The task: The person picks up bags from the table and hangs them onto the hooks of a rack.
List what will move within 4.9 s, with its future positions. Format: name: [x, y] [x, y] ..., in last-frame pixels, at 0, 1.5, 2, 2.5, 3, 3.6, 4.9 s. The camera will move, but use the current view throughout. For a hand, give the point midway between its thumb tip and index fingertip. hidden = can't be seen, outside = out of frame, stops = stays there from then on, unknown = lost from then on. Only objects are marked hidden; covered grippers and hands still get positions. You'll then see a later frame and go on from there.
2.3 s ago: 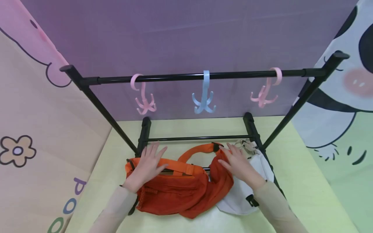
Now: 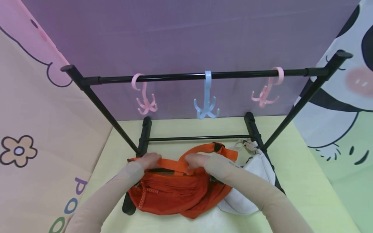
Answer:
orange waist bag with zipper cords: [170, 193] [167, 195] [166, 194] [163, 195] [164, 191] [168, 180] [165, 159]
left hand: [161, 164] [160, 151] [156, 145] [152, 138] [147, 140] [140, 137] [132, 108]
right hand: [190, 170] [192, 155] [190, 150] [180, 143] [173, 141] [170, 133] [163, 98]

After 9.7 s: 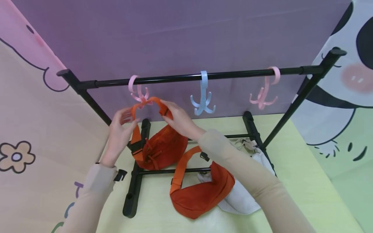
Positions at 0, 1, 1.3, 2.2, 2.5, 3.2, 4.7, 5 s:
left hand: [136, 114] [157, 137] [168, 145] [180, 159] [181, 162] [181, 166] [187, 167] [186, 165]
right hand: [162, 108] [181, 138] [192, 143] [212, 140] [212, 142] [216, 146] stops

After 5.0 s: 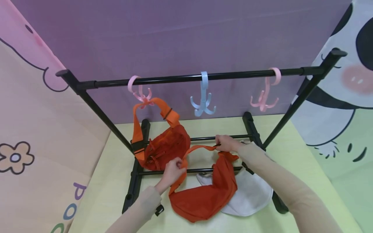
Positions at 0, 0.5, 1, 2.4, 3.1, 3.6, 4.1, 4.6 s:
plain orange crescent bag: [206, 199] [207, 199] [206, 196] [202, 187] [205, 176] [206, 170] [209, 165] [207, 160]
left hand: [186, 166] [181, 158] [178, 156] [183, 154] [184, 144] [184, 133] [184, 123] [183, 113]
right hand: [218, 146] [217, 141] [216, 139] [220, 146] [226, 132] [227, 122] [230, 111] [229, 104]

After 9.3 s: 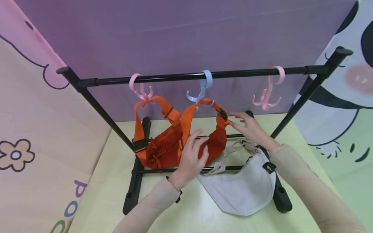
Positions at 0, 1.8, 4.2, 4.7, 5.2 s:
white crescent bag: [245, 189] [245, 189] [246, 194] [245, 198] [244, 198]
left hand: [208, 142] [220, 166] [222, 170] [222, 171] [222, 167]

